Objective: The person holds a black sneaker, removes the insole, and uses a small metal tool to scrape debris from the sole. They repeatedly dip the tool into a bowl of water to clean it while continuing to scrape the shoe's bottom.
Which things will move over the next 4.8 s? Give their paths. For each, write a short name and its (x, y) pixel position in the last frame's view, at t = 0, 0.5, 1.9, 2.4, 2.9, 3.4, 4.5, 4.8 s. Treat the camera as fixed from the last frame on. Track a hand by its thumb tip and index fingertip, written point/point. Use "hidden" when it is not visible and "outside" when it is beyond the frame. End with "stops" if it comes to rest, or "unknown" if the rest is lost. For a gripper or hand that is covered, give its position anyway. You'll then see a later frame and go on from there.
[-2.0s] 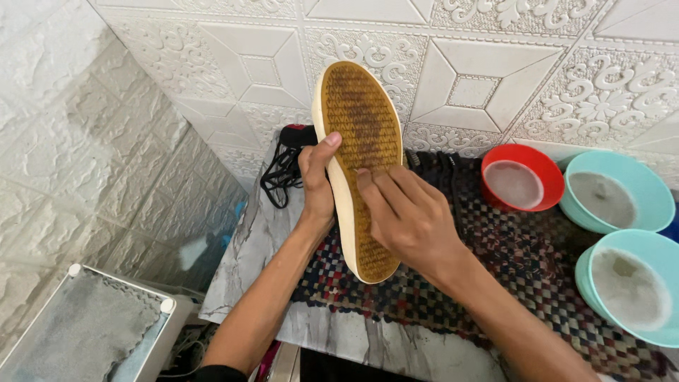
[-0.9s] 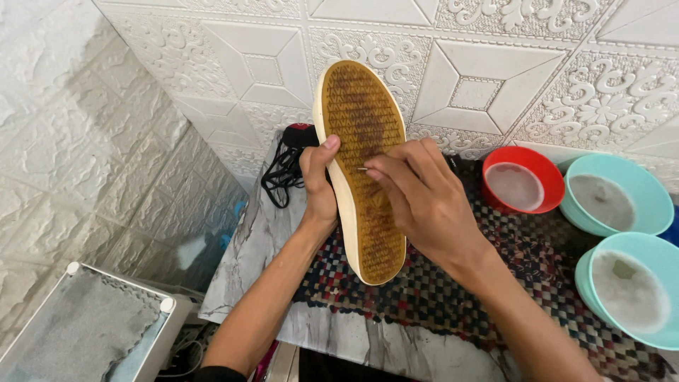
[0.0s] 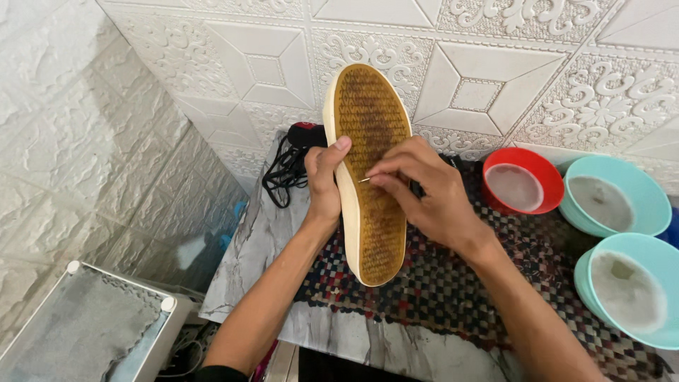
small metal pick: (366, 179) (374, 170) (379, 162) (376, 165) (371, 167) (383, 173) (378, 171) (387, 167)
left hand: (350, 143)/(333, 182) (333, 141)/(345, 153) (336, 143)/(350, 157) (333, 144)/(348, 158) (334, 144)/(340, 168) (347, 140)/(326, 178) (345, 138)/(323, 175) (349, 143)/(328, 181)
right hand: (374, 179)/(372, 177) (396, 182)/(378, 166) (396, 172)/(382, 161) (391, 172)/(381, 160) (385, 173)/(382, 166) (391, 174)/(388, 173) stops

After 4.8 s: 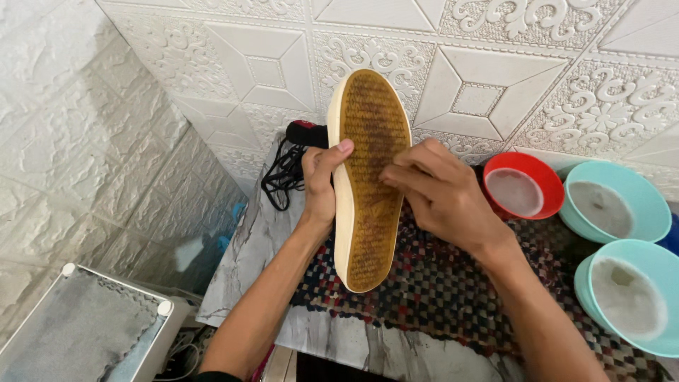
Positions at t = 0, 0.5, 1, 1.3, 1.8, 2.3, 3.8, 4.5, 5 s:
black sneaker with gum sole: (369, 178) (360, 173) (348, 166) (345, 165) (346, 166) (346, 165) (352, 167) (333, 160) (325, 157)
small metal pick: (387, 172) (403, 167) (398, 188) (418, 219) (456, 218) (401, 174) (371, 185) (417, 170) (415, 169)
left hand: (348, 147)/(326, 185) (345, 137)/(350, 132) (310, 142)/(335, 126) (306, 141)/(333, 124) (308, 143)/(334, 125) (307, 146)/(333, 133) (330, 148)/(310, 177) (286, 137)/(311, 119) (275, 133)/(302, 116)
right hand: (393, 176)/(385, 181) (413, 171)/(402, 167) (403, 213)/(399, 197) (393, 248)/(393, 227) (464, 205)/(453, 230) (414, 183)/(403, 182) (398, 193)/(378, 193) (433, 168)/(411, 168) (397, 212)/(425, 208)

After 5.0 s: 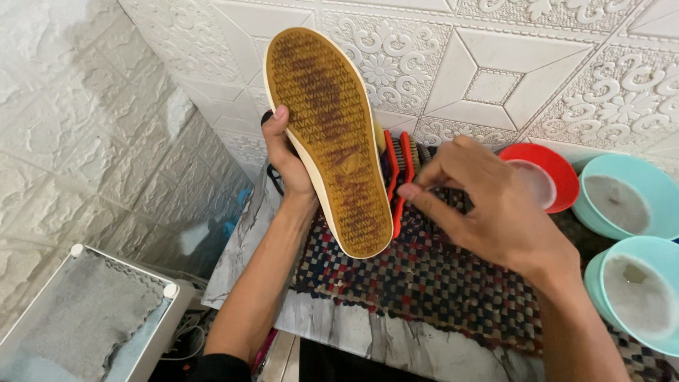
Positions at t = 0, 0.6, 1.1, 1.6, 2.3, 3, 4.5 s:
black sneaker with gum sole: (333, 142) (369, 161) (375, 163) (376, 164) (384, 166) (381, 168) (347, 149)
small metal pick: (426, 155) (424, 153) (427, 143) (412, 143) (414, 154) (407, 143) (445, 222)
left hand: (282, 116)/(310, 99) (334, 134)/(353, 137) (342, 142)/(350, 154) (349, 148)/(337, 170) (368, 164)/(355, 180) (375, 162)/(355, 185) (307, 130)/(329, 112)
right hand: (406, 199)/(436, 196) (435, 169)/(418, 123) (436, 161)/(432, 154) (428, 158)/(421, 142) (440, 160)/(423, 162) (439, 155)/(417, 161) (410, 245)/(432, 235)

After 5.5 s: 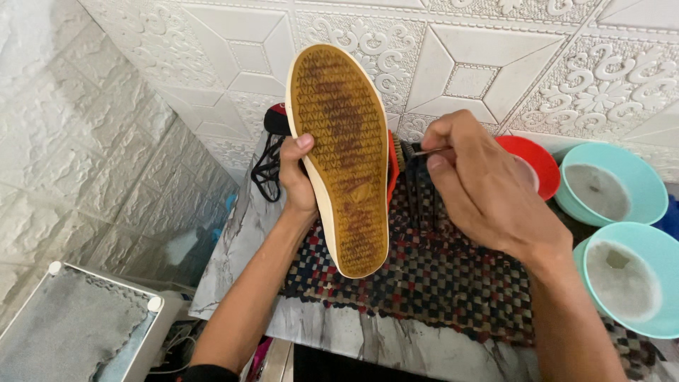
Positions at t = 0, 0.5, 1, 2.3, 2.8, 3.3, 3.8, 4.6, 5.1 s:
black sneaker with gum sole: (344, 159) (357, 167) (360, 169) (330, 153) (335, 155) (335, 154) (335, 155) (350, 165) (356, 169)
small metal pick: (426, 152) (383, 144) (377, 150) (479, 134) (538, 155) (511, 159) (520, 145) (455, 136) (389, 140)
left hand: (310, 147)/(328, 129) (330, 155)/(338, 164) (336, 159)/(350, 164) (289, 136)/(309, 113) (293, 137)/(311, 112) (302, 135)/(309, 108) (295, 136)/(314, 113) (316, 145)/(337, 134) (328, 154)/(328, 169)
right hand: (435, 167)/(433, 150) (408, 161)/(395, 146) (391, 163)/(389, 154) (467, 148)/(463, 117) (541, 180)/(537, 174) (513, 178)/(521, 171) (512, 161)/(518, 161) (446, 164)/(452, 136) (410, 160)/(399, 145)

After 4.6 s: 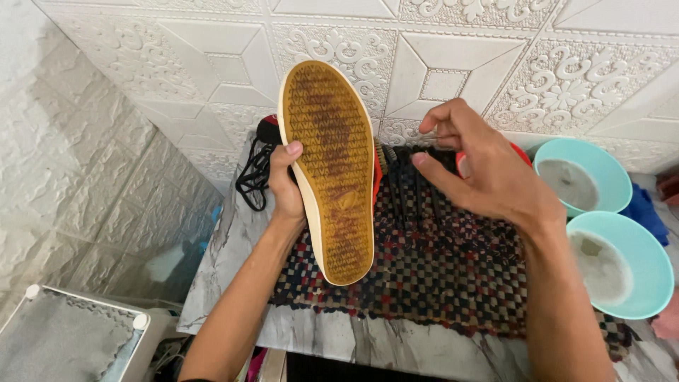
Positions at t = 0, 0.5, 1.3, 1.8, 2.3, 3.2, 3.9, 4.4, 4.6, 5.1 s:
black sneaker with gum sole: (333, 171) (339, 174) (344, 176) (342, 175) (336, 173) (342, 176) (351, 180) (345, 177) (338, 174) (347, 179)
small metal pick: (431, 138) (367, 145) (358, 157) (377, 133) (356, 156) (350, 160) (355, 159) (367, 142) (366, 140) (359, 155)
left hand: (299, 153)/(319, 141) (311, 161)/(312, 176) (326, 165)/(323, 183) (331, 160)/(310, 191) (331, 160)/(315, 184) (338, 167)/(330, 175) (342, 178)/(333, 171) (332, 171)/(325, 181) (322, 168)/(329, 168) (325, 170)/(339, 173)
right hand: (423, 165)/(427, 138) (388, 163)/(377, 149) (382, 176)/(368, 170) (392, 154)/(379, 152) (373, 163)/(366, 168) (382, 163)/(362, 174) (393, 183)/(368, 182) (380, 144)/(374, 149) (381, 140)/(375, 141) (371, 162)/(368, 151)

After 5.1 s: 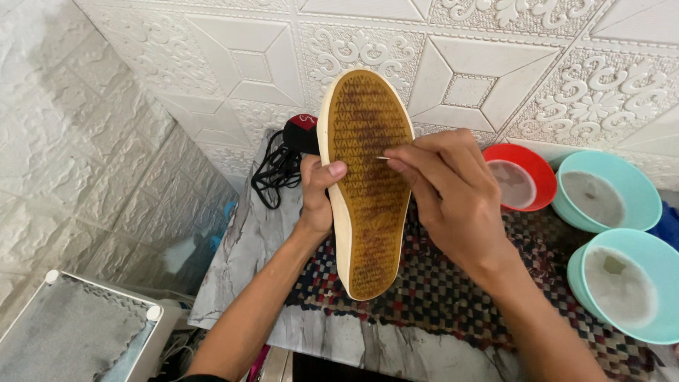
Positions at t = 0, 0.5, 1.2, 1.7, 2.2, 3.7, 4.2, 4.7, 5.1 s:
black sneaker with gum sole: (367, 181) (370, 183) (381, 192) (366, 181) (356, 178) (355, 176) (355, 177) (352, 178) (355, 183)
small metal pick: (383, 158) (374, 163) (387, 160) (416, 132) (488, 115) hidden hidden hidden hidden
left hand: (345, 172)/(358, 175) (351, 174)/(360, 177) (375, 188)/(374, 175) (358, 164)/(341, 176) (322, 163)/(313, 177) (325, 163)/(312, 178) (338, 160)/(317, 172) (320, 159)/(316, 175) (322, 162)/(326, 172)
right hand: (395, 166)/(393, 155) (386, 170)/(387, 166) (414, 172)/(396, 177) (423, 137)/(427, 131) (500, 123)/(495, 120) (539, 171)/(547, 174) (517, 187)/(527, 184) (512, 184)/(528, 175) (523, 165)/(534, 154)

